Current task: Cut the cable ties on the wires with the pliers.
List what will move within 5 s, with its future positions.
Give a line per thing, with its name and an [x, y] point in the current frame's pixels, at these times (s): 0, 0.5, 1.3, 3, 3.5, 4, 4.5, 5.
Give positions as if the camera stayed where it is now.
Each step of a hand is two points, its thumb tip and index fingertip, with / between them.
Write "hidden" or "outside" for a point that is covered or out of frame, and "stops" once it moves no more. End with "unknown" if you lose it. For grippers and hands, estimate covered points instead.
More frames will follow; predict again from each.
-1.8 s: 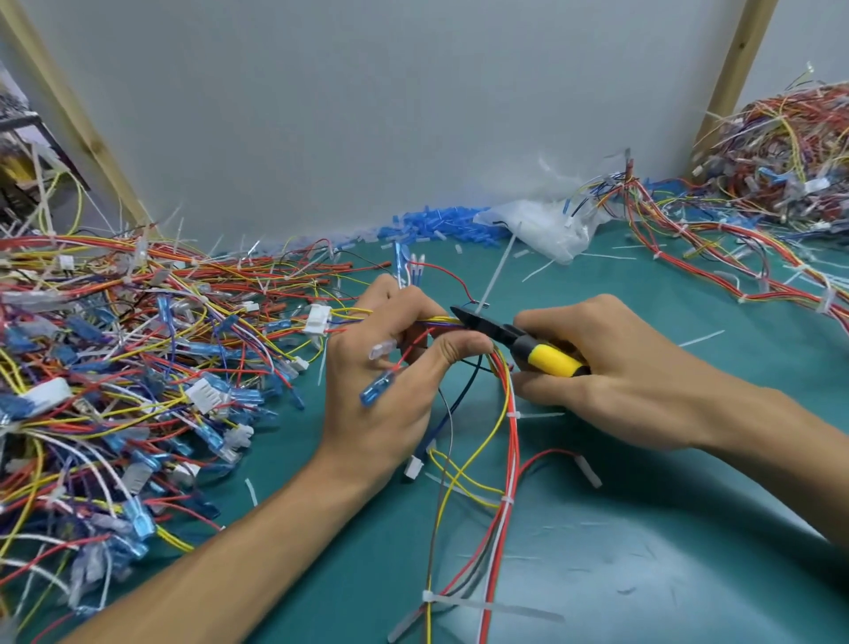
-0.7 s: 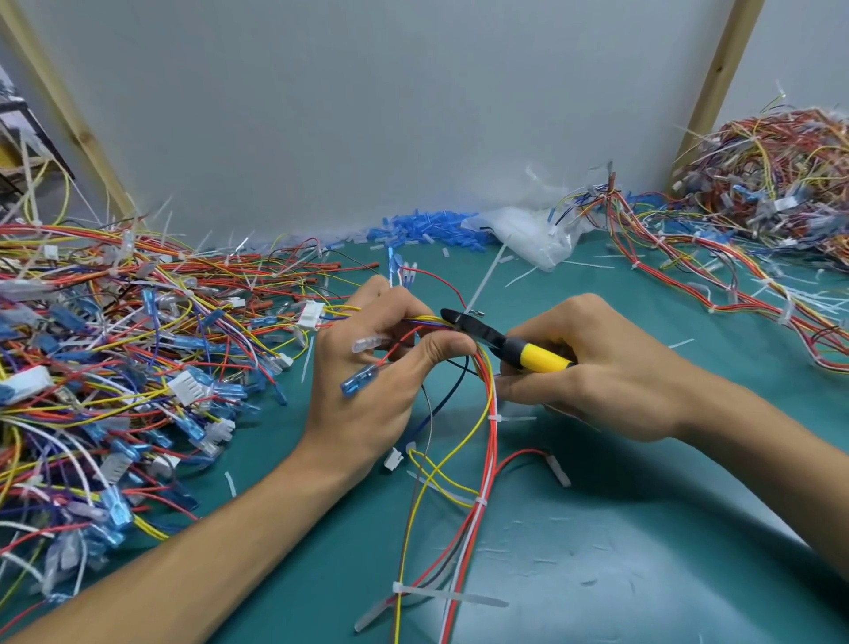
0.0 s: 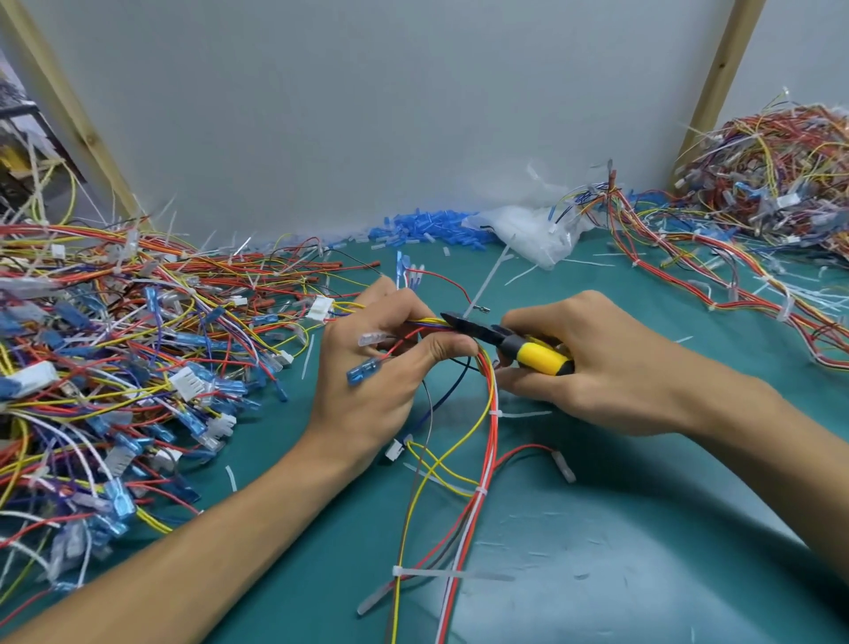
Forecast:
yellow and black cutting pliers: [512, 347] [508, 352] [501, 352] [513, 348] [518, 330] [538, 289] [528, 302] [513, 338]
multicolored wire harness with cable ties: [494, 412] [494, 413] [485, 412] hidden hidden [451, 396] [402, 371] [429, 387]
right hand: [498, 375]/[534, 373] [496, 379]/[531, 373] [484, 403]/[531, 385] [498, 385]/[533, 375] [511, 379]/[530, 374] [514, 336]/[523, 337] [527, 335]/[547, 326] [516, 355]/[536, 359]

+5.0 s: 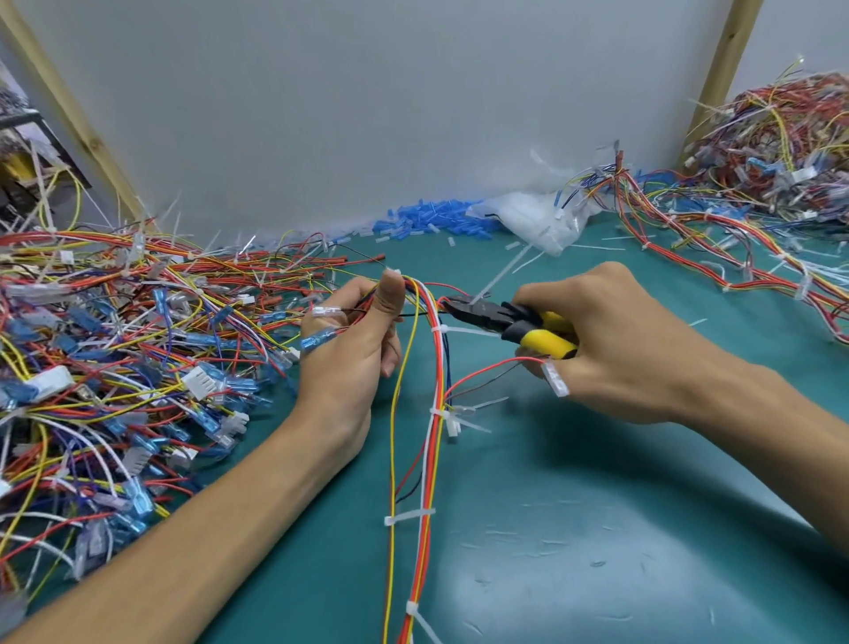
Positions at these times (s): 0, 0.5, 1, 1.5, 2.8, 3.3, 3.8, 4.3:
yellow and black cutting pliers: [523, 327] [520, 340] [518, 342] [532, 342] [521, 347] [515, 352] stops
multicolored wire harness with cable ties: [439, 378] [416, 399] [402, 395] [434, 386] [435, 421] [432, 423] [426, 426] [408, 428]
left hand: [390, 271]/[392, 314] [448, 335]/[441, 288] [420, 319]/[435, 270] [443, 305]/[442, 305] [454, 340]/[439, 340] [447, 342]/[431, 340] [449, 343]/[432, 341] [455, 346]/[429, 360]
right hand: [526, 343]/[546, 347] [530, 358]/[557, 351] [523, 388]/[533, 378] [530, 390]/[521, 389] [517, 373]/[538, 372] [529, 374]/[534, 367] [547, 385]/[546, 372] [550, 386]/[544, 379]

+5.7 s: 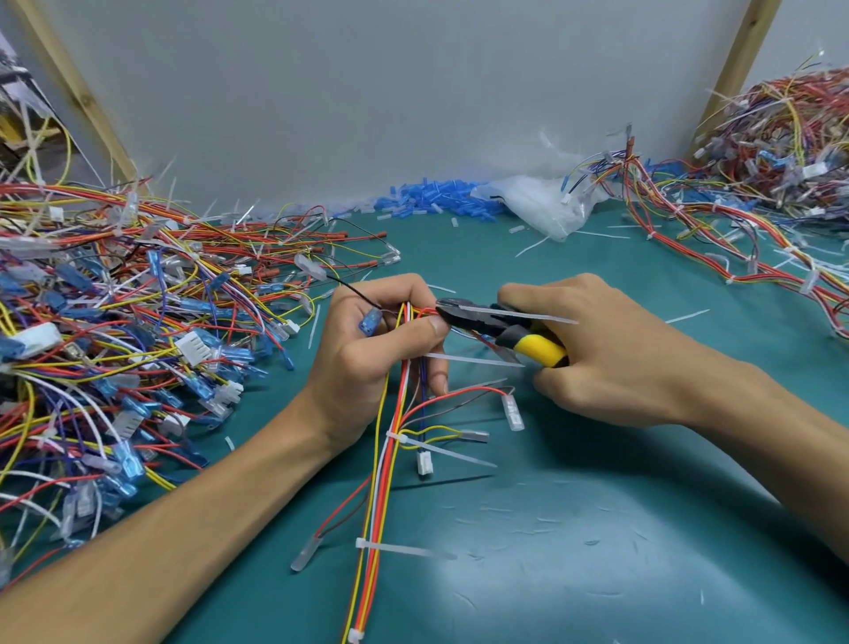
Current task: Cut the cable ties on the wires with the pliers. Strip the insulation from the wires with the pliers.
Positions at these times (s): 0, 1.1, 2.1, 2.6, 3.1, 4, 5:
yellow and black cutting pliers: [512, 333] [516, 338] [535, 277] [529, 277] [588, 222] [498, 303] [584, 235]
multicolored wire harness with cable ties: [401, 404] [403, 409] [402, 387] [446, 361] [450, 362] [472, 365] [529, 329]
left hand: [445, 322]/[426, 333] [454, 321]/[440, 323] [442, 295]/[434, 316] [426, 285]/[432, 272] [452, 290]/[440, 267] [458, 291]/[394, 208] [437, 301]/[449, 291]
right hand: [547, 364]/[543, 344] [561, 368]/[534, 364] [546, 337]/[534, 303] [523, 326]/[530, 269] [558, 282]/[559, 244] [479, 345]/[481, 328] [562, 269]/[550, 244]

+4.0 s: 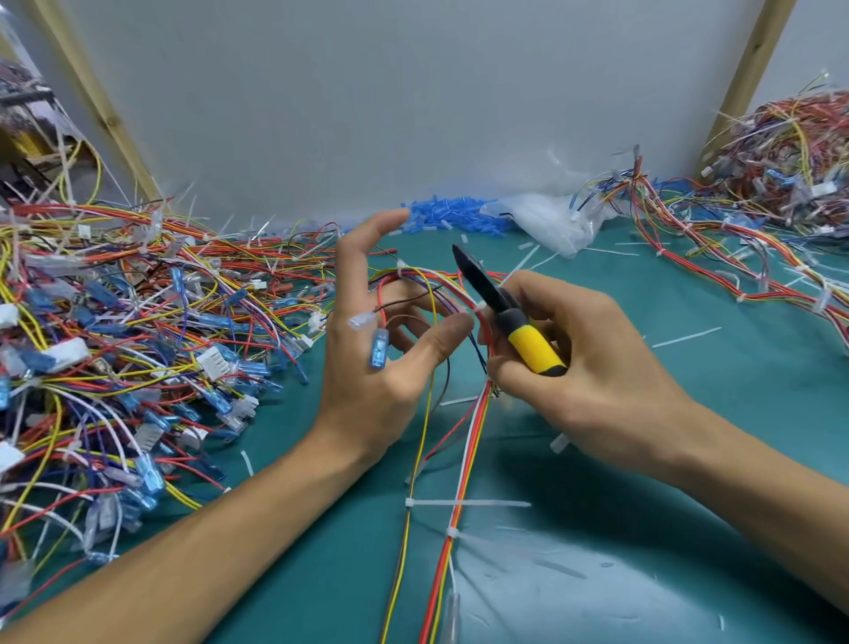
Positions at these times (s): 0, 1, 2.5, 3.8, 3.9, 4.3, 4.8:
yellow and black cutting pliers: [512, 321] [595, 255] [549, 316] [536, 323] [535, 322] [537, 310] [527, 319]
multicolored wire harness with cable ties: [486, 382] [541, 347] [516, 375] [508, 408] [511, 408] [519, 393] [521, 416]
left hand: [473, 309]/[411, 229] [451, 319]/[462, 309] [496, 317]/[502, 283] [432, 297]/[438, 310] [432, 297]/[439, 309] [449, 289]/[453, 297] [461, 302]/[462, 340]
right hand: [493, 362]/[495, 346] [574, 287]/[562, 264] [543, 328]/[525, 309] [533, 340]/[553, 315] [536, 340]/[555, 314] [557, 330]/[552, 306] [530, 333]/[543, 316]

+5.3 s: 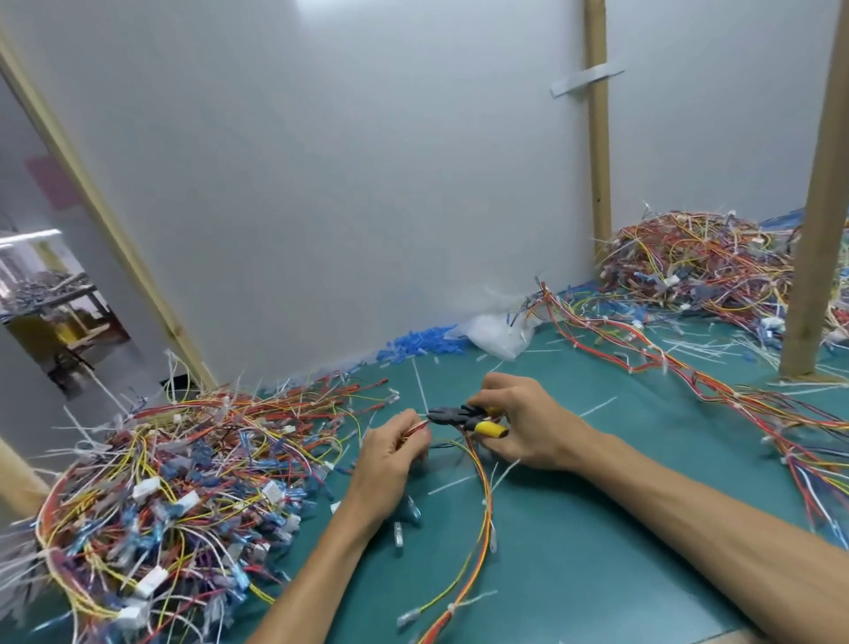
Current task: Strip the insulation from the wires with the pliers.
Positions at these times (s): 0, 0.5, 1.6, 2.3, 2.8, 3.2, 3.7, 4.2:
yellow and black cutting pliers: [471, 421] [477, 429] [501, 372] [479, 391] [469, 389] [477, 370] [465, 413] [466, 412]
multicolored wire harness with cable ties: [486, 487] [494, 495] [487, 475] [475, 476] [488, 478] [491, 485] [508, 495] [510, 500]
left hand: [429, 427]/[418, 451] [436, 431]/[440, 436] [409, 423]/[415, 433] [389, 409]/[396, 434] [398, 410]/[404, 435] [405, 414]/[407, 436] [411, 429]/[416, 436] [406, 421]/[412, 427]
right hand: [472, 428]/[473, 423] [476, 443]/[466, 428] [517, 387]/[519, 357] [496, 421]/[484, 385] [485, 415]/[473, 368] [470, 400]/[476, 359] [466, 438]/[468, 398] [466, 434]/[471, 406]

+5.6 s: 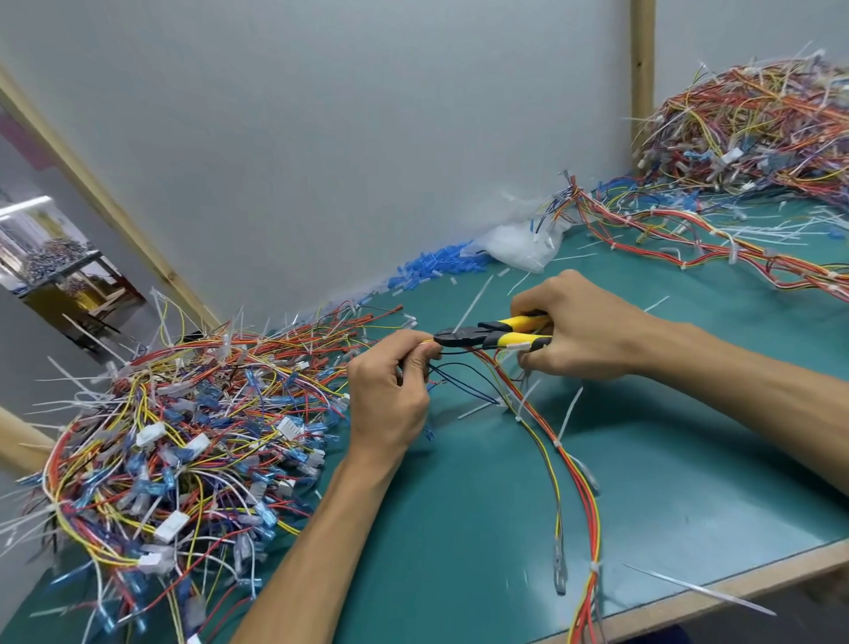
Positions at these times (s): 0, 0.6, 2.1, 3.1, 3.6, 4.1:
multicolored wire harness with cable ties: [547, 433] [547, 437] [534, 441] [533, 448] [536, 451] [531, 454]
right hand: [524, 352]/[550, 339] [524, 358]/[551, 342] [520, 359]/[538, 344] [514, 365]/[541, 345] [516, 366]/[538, 355] [517, 374]/[541, 355]

